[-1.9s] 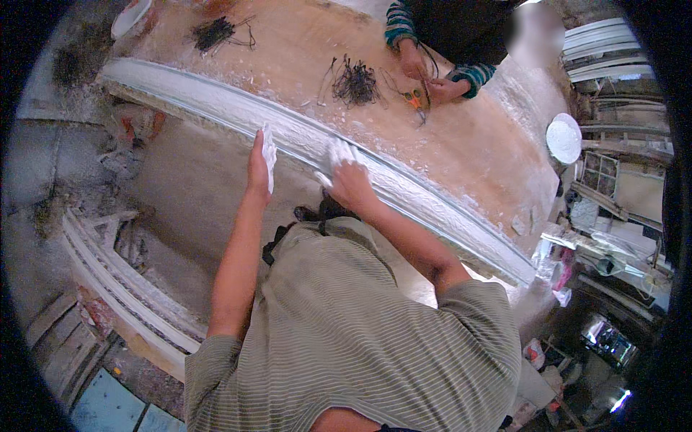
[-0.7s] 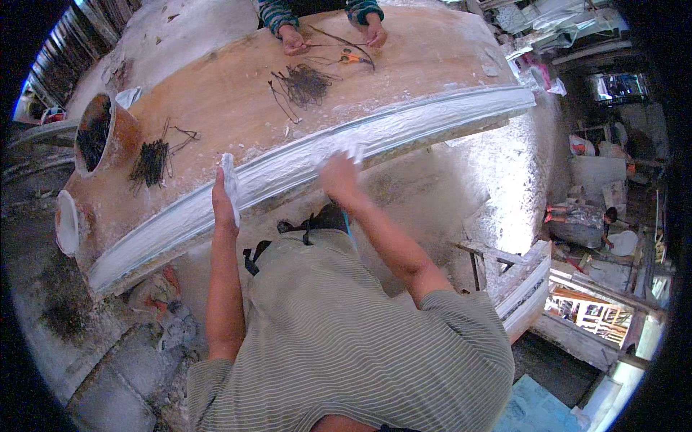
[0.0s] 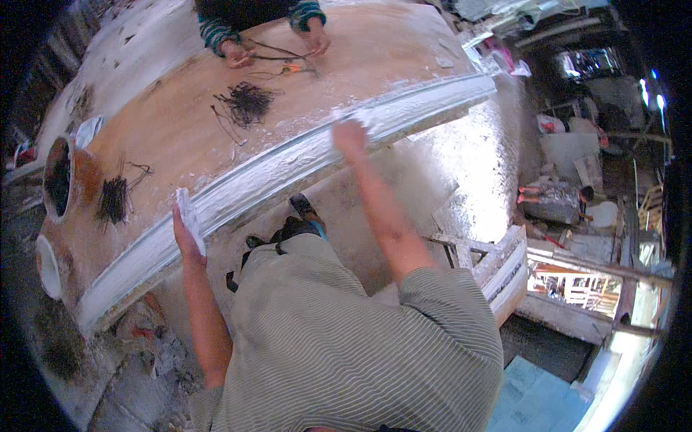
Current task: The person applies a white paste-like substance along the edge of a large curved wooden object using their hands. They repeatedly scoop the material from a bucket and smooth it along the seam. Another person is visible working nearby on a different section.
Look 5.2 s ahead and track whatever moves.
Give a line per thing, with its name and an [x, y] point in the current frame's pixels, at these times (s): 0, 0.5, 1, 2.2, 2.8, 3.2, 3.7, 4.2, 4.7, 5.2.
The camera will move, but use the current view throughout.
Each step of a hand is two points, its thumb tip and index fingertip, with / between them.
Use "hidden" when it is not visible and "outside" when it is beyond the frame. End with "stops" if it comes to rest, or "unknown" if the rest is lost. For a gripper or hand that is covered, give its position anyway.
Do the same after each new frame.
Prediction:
left hand: [175, 204]/[185, 194] [186, 205]/[195, 195] [176, 224]/[184, 210] [178, 233]/[184, 221] [182, 219]/[175, 211] [186, 233]/[179, 226] [173, 234]/[166, 230] [181, 260]/[173, 258] [197, 258]/[189, 262] [207, 305]/[202, 306]
right hand: [336, 129]/[345, 131] [336, 129]/[347, 114] [306, 119]/[305, 111] [278, 134]/[276, 131] [190, 191]/[183, 181] [283, 170]/[280, 159] [251, 215]/[243, 205] [288, 185]/[276, 179] [318, 183]/[298, 176] [212, 224]/[195, 220]

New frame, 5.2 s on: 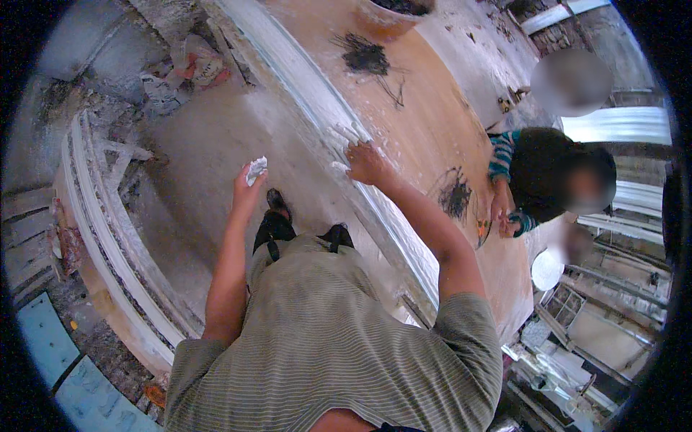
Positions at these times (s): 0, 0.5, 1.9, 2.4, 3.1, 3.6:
left hand: [265, 172]/[260, 164] [270, 116]/[267, 102] outside/[198, 0] outside outside outside
right hand: [347, 173]/[347, 152] [303, 104]/[306, 88] outside outside [295, 3]/[301, 9] [285, 5]/[291, 8]

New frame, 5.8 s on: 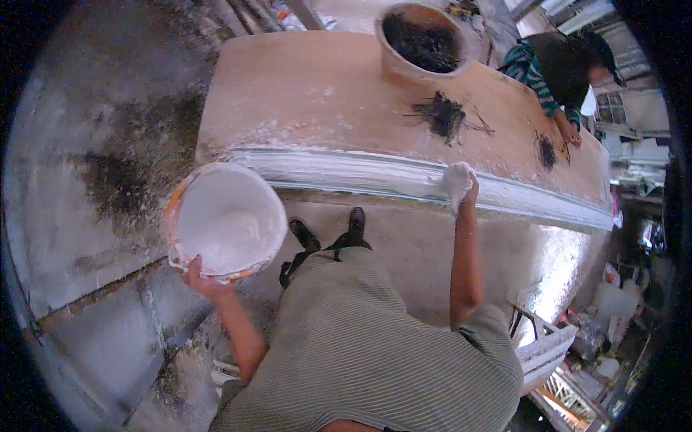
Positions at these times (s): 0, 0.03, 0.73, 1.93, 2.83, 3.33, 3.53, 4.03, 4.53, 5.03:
orange bucket of white plaster: [225, 221] [227, 221] [222, 232] [234, 199] [290, 190] [373, 226] [409, 243] [462, 279] [546, 270] [563, 296]
left hand: [195, 261]/[184, 248] [196, 262]/[184, 249] [209, 267]/[197, 256] [225, 238]/[200, 222] [274, 243]/[249, 225] [356, 280]/[335, 267] [392, 293]/[371, 279] [457, 318]/[432, 314] [548, 304]/[530, 295] [566, 321]/[551, 321]
right hand: [466, 171]/[455, 165] [464, 168]/[452, 162] [268, 139]/[271, 139] [247, 213]/[250, 198] [392, 163]/[384, 159] [530, 184]/[525, 183] [523, 177]/[519, 180] [540, 178]/[534, 180] [576, 200]/[575, 198] [557, 193]/[553, 193]

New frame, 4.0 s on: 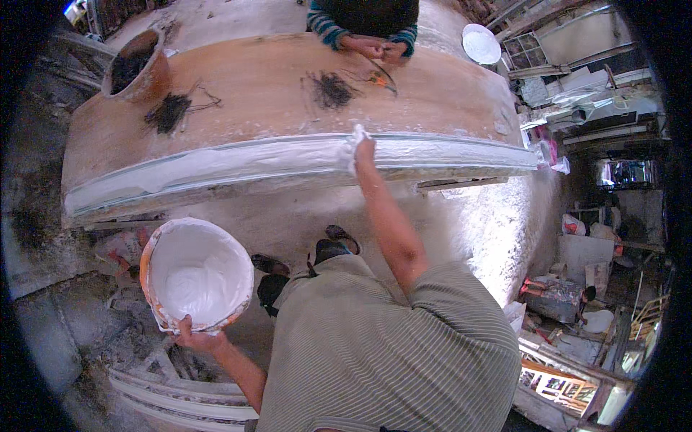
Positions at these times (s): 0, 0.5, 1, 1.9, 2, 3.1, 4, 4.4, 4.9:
orange bucket of white plaster: [197, 276] [327, 254] [416, 288] [491, 221] [493, 213] [517, 206] [553, 152] [554, 153] [544, 153]
left hand: [187, 320]/[167, 314] [322, 311]/[282, 296] [429, 330]/[389, 334] [507, 254]/[486, 251] [510, 246]/[487, 241] [530, 235]/[514, 229] [551, 170]/[549, 162] [552, 165]/[552, 156] [547, 171]/[546, 165]
right hand: [359, 131]/[356, 137] [440, 142]/[442, 141] [389, 139]/[391, 143] [521, 155]/[519, 161] [521, 159]/[519, 164] [508, 180]/[503, 174] [524, 142]/[521, 138] [529, 145]/[524, 141] [515, 161]/[509, 153]

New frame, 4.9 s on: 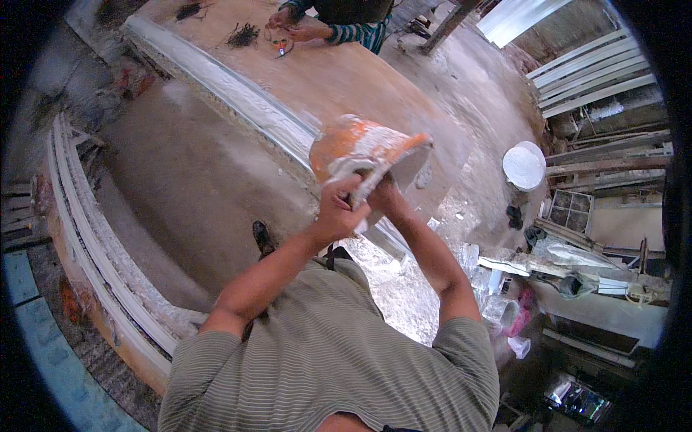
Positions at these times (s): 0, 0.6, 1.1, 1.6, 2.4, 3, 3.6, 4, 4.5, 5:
orange bucket of white plaster: [365, 164] [370, 181] [304, 166] [177, 171] [100, 121] [94, 73] [93, 49] [103, 29] [117, 7] [119, 6]
left hand: [359, 204]/[358, 189] [352, 201]/[354, 184] [264, 183]/[256, 155] [149, 203]/[142, 188] [84, 144]/[81, 141] [80, 88]/[78, 89] [82, 61]/[81, 61] [91, 41]/[92, 39] [109, 20]/[108, 18] [112, 15]/[111, 14]
right hand: [351, 184]/[351, 170] [373, 175]/[367, 167] [435, 228]/[428, 225] [357, 166]/[358, 167] [221, 66]/[225, 67] [165, 37]/[171, 34] [145, 23]/[151, 20] [140, 20]/[145, 16] [141, 13]/[145, 15] [137, 12]/[141, 12]

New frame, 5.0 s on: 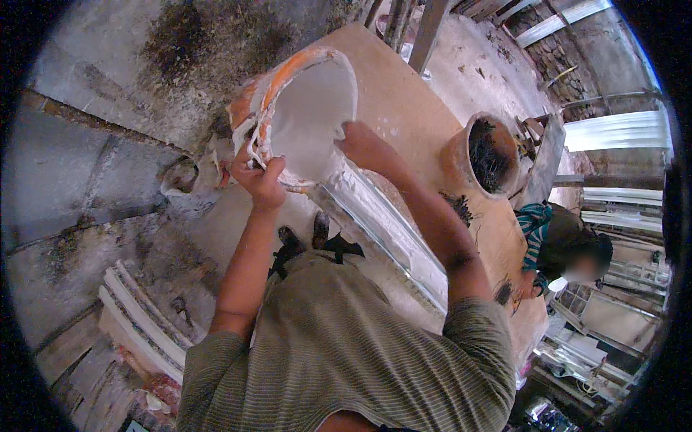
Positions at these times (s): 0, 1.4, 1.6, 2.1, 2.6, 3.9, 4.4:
orange bucket of white plaster: [297, 119] [224, 214] [220, 211] [240, 199] [254, 182] [256, 170] [264, 164]
left hand: [277, 155]/[262, 137] [185, 247]/[186, 228] [178, 250]/[182, 228] [185, 241]/[192, 215] [195, 230]/[191, 198] [210, 231]/[194, 217] [232, 219]/[220, 213]
right hand: [335, 143]/[341, 140] [349, 142]/[345, 139] [317, 122]/[323, 120] [287, 137]/[282, 133] [244, 194]/[240, 191] [248, 174]/[245, 156] [258, 156]/[262, 141]

